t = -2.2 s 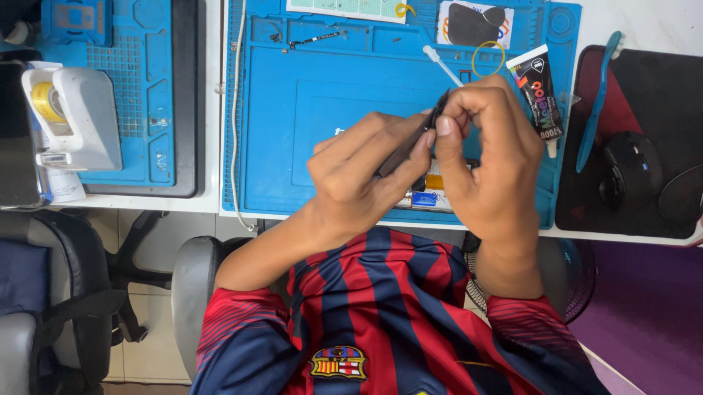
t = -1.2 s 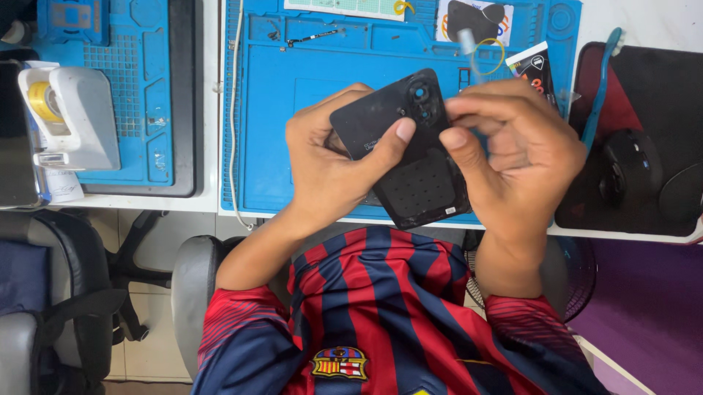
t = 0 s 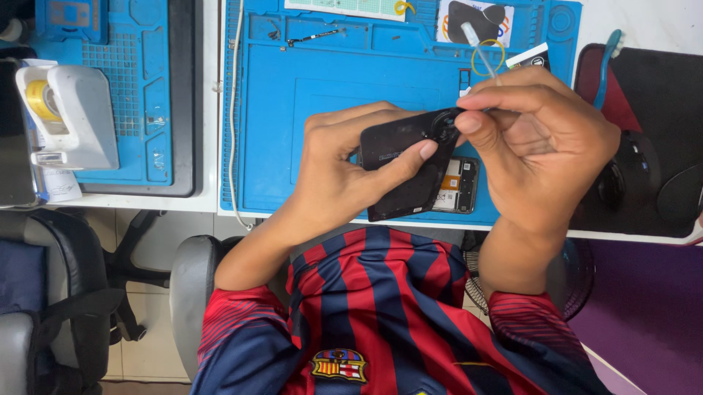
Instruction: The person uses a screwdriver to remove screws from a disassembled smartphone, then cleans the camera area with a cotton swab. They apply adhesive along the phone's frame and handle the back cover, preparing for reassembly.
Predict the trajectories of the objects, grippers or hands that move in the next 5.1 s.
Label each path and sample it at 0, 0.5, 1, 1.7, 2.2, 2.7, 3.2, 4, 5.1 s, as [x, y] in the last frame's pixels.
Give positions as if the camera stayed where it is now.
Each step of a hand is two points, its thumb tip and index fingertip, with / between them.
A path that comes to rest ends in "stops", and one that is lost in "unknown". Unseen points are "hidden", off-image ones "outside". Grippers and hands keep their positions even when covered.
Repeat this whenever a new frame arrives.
black phone back cover: [409, 167] [409, 174] [409, 173] [407, 171] [398, 198] [401, 202] [417, 193] [419, 193] [414, 186]
white-tipped cleaning swab: [483, 57] [468, 77] [469, 97] [473, 81] [523, 67] [487, 182] [480, 179] [478, 166] [473, 154]
left hand: [428, 150]/[428, 127] [426, 158]/[429, 137] [430, 160]/[443, 136] [425, 145]/[423, 110] [421, 159]/[427, 126] [427, 165]/[425, 137] [439, 172]/[428, 146] [443, 176]/[428, 144] [438, 169]/[424, 137]
right hand: [459, 109]/[473, 93] [469, 122]/[469, 103] [464, 140]/[475, 121] [458, 123]/[471, 99] [524, 129]/[519, 91] [554, 202]/[530, 170] [531, 196]/[511, 173] [531, 164]/[510, 158] [517, 150]/[501, 145]

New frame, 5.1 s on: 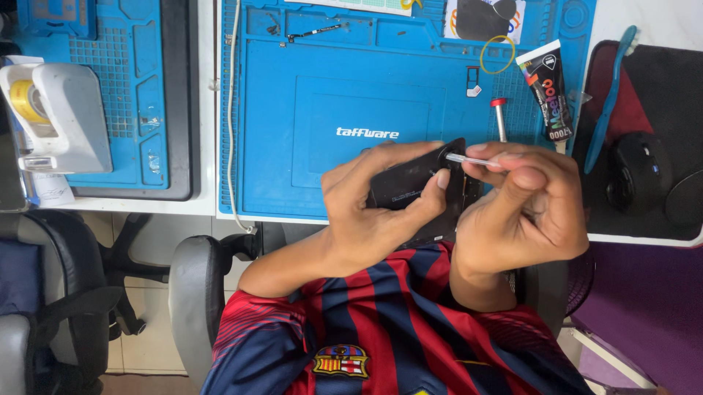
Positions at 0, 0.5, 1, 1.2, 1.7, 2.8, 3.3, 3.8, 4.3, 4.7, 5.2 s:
right hand: [529, 160]/[510, 151] [543, 151]/[513, 160] [525, 150]/[502, 148] [533, 143]/[510, 153] [529, 148]/[506, 148] [528, 151]/[506, 148] [544, 159]/[518, 152] [531, 150]/[505, 150] [539, 149]/[509, 151] [539, 140]/[502, 153] [545, 140]/[507, 155]

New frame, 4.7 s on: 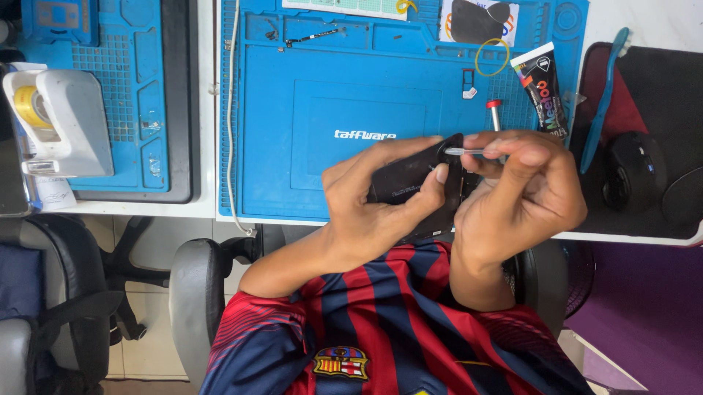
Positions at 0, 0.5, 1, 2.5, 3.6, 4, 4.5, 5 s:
black phone back cover: [417, 189] [418, 188] [419, 186] [413, 197] [397, 185] [307, 121] [336, 141] [379, 153]
white-tipped cleaning swab: [478, 151] [480, 151] [479, 151] [489, 156] [534, 166] hidden hidden hidden
left hand: [443, 170]/[428, 136] [441, 168]/[428, 138] [444, 171]/[430, 138] [433, 166]/[425, 135] [410, 165]/[396, 140] [304, 95]/[267, 61] [326, 118]/[309, 77] [375, 140]/[363, 111]
right hand: [532, 139]/[498, 152] [539, 139]/[503, 154] [539, 137]/[502, 150] [559, 131]/[509, 148] [626, 168]/[571, 161] [571, 4]/[558, 11] unknown

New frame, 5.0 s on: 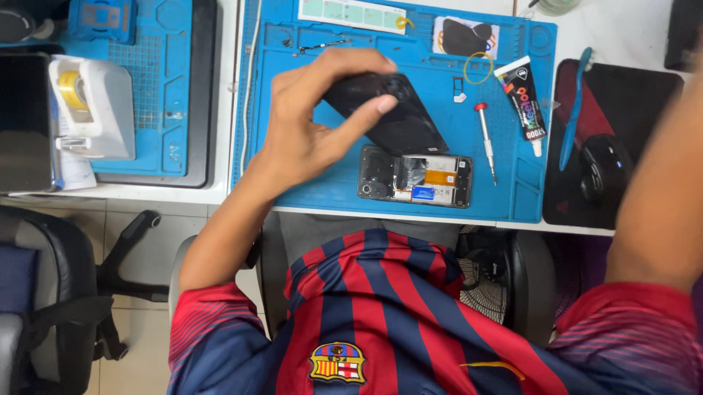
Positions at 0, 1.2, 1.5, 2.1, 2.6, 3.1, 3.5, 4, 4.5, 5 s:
black phone back cover: [389, 114] [414, 131] [402, 100] [401, 115] [406, 110] stops
black adhesive tube: [523, 101] [523, 101] [523, 101] [523, 101] [545, 69] [465, 115] [462, 128] [455, 153] [497, 140] [451, 155]
small white tube cap: [537, 148] [537, 148] [539, 141] [543, 130] [545, 122] [383, 135] [381, 142] [382, 139] [348, 144] hidden
left hand: [386, 101]/[377, 70] [362, 163]/[372, 106] [359, 121]/[350, 41] [352, 146]/[351, 80] [384, 148]/[390, 100] [382, 120]/[379, 143] [392, 140]/[385, 149] [382, 125]/[373, 144] [355, 156]/[351, 135] [370, 196]/[391, 119]
right hand: [477, 84]/outside [427, 168]/[422, 128] [422, 92]/[417, 85] [427, 116]/[423, 94] [525, 83]/[548, 63] [442, 118]/[456, 103] [444, 125]/[449, 95] [416, 165]/[425, 142] [460, 145]/[474, 136] [420, 201]/[434, 166]

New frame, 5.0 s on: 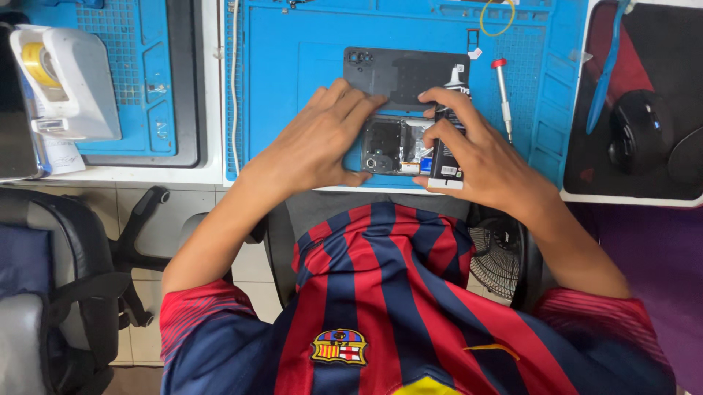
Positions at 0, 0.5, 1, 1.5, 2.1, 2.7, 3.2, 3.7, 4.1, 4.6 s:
black adhesive tube: [450, 134] [506, 130] [557, 127] [532, 148] [542, 85] [521, 79] [543, 105] [546, 107] [514, 129] [514, 172]
smartphone with exposed internals: [413, 148] [426, 127] [451, 108] [448, 92] [471, 66] [465, 60] [425, 53] [449, 60] [405, 62] [383, 62]
left hand: [365, 178]/[386, 93] [404, 160]/[400, 38] [458, 125]/outside [462, 71]/outside [460, 129]/outside [410, 75]/[406, 7] [384, 74]/[376, 13] [411, 113]/[394, 21] [383, 89]/[355, 28] [416, 93]/[346, 30]
right hand: [418, 184]/[434, 146] [425, 179]/[458, 123] [459, 162]/[482, 92] [467, 163]/[460, 82] [532, 90]/[448, 47] [529, 72]/[453, 35] [493, 77]/[498, 54] [487, 85]/[505, 39] [505, 108]/[461, 82] [469, 135]/[455, 110]

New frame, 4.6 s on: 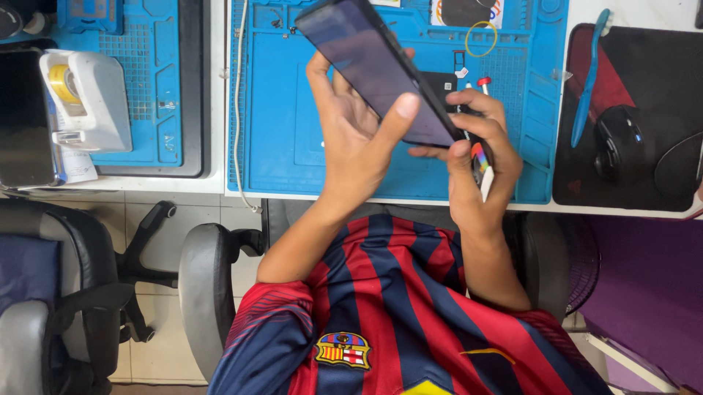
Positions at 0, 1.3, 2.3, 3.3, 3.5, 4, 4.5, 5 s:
black adhesive tube: [478, 154] [514, 128] [505, 141] [475, 126] [479, 126] [488, 122] [480, 156] [481, 157]
smartphone with exposed internals: [379, 75] [417, 62] [413, 56] [394, 79] [397, 88] [411, 98] [408, 158] [399, 163]
left hand: [411, 103]/[347, 48] [408, 72]/[370, 11] [421, 75]/[366, 5] [429, 114]/[380, 10] [427, 131]/[391, 2] [435, 142]/[400, 21] [370, 190]/[376, 116] [369, 200]/[369, 130]
right hand: [460, 141]/[448, 119] [485, 108]/[472, 102] [473, 114]/[464, 105] [438, 170]/[445, 93] [432, 184]/[449, 90] [440, 178]/[455, 87] [439, 197]/[444, 144] [441, 192]/[444, 148]

